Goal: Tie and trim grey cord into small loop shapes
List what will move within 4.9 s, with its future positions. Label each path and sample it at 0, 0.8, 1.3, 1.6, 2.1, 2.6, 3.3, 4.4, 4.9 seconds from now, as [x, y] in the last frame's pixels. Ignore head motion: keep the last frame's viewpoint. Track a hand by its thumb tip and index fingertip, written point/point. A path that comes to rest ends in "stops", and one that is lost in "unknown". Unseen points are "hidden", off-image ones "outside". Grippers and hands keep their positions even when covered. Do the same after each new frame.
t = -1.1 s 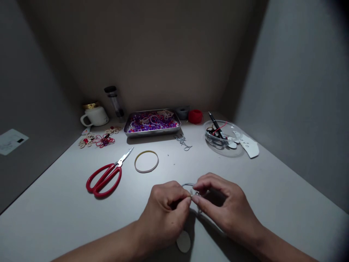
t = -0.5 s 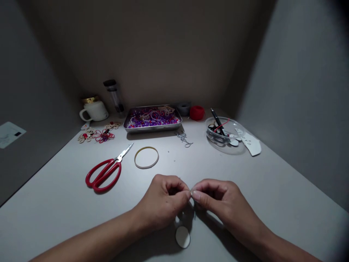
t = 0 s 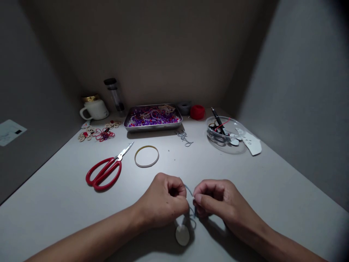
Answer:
grey cord with small white piece: [194, 202] [192, 197] [191, 195] [190, 194] [191, 194] [191, 192] [193, 195] [196, 186] [189, 187]
left hand: [181, 203]/[183, 205] [190, 193]/[190, 203] [188, 192]/[191, 200] [190, 193]/[193, 201] [191, 196]/[191, 203] [188, 189]/[187, 198] [188, 192]/[187, 199] [177, 180]/[176, 174] [191, 193]/[185, 186]
right hand: [195, 199]/[194, 205] [193, 195]/[189, 201] [192, 191]/[186, 193] [192, 195]/[186, 195] [191, 197]/[183, 198] [194, 194]/[188, 198] [195, 192]/[192, 199] [205, 171]/[204, 175] [194, 184]/[195, 191]

